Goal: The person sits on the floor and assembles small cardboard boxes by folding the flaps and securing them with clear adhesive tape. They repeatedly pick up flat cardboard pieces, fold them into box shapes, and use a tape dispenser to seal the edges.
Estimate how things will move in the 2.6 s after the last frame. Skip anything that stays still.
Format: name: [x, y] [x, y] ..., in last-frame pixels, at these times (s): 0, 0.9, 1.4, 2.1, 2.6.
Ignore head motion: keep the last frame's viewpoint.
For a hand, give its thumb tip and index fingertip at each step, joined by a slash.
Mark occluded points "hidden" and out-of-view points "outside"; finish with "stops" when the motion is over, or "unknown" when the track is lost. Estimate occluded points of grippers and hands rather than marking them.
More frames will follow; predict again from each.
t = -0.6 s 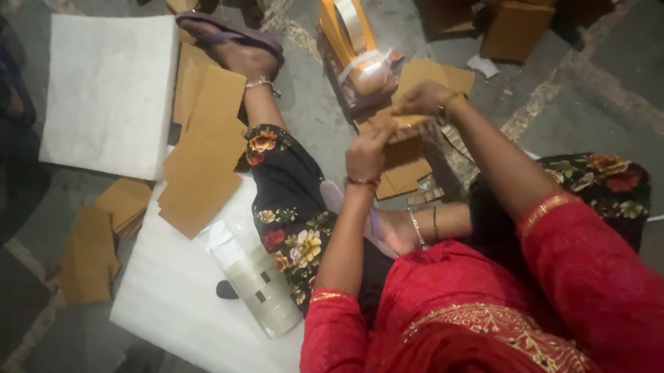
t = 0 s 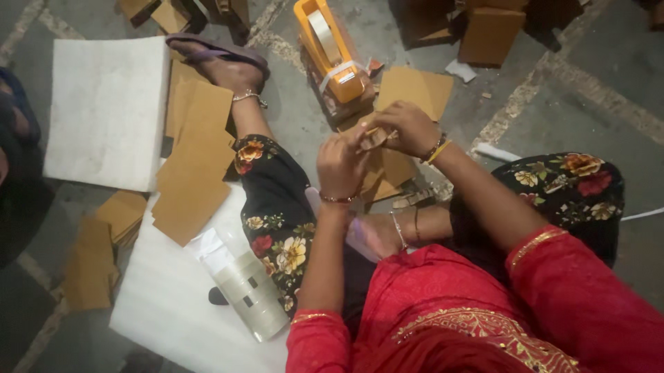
small brown cardboard box: [378, 136] [382, 123] [382, 125] [401, 142] [386, 161]
left hand: [366, 151]/[360, 122] [371, 137]/[363, 122] [371, 139]/[363, 124] [385, 155]/[381, 147] [360, 156]/[354, 139]
right hand: [383, 145]/[375, 122] [388, 129]/[396, 139] [382, 140]/[378, 109] [395, 126]/[395, 122] [404, 162]/[396, 132]

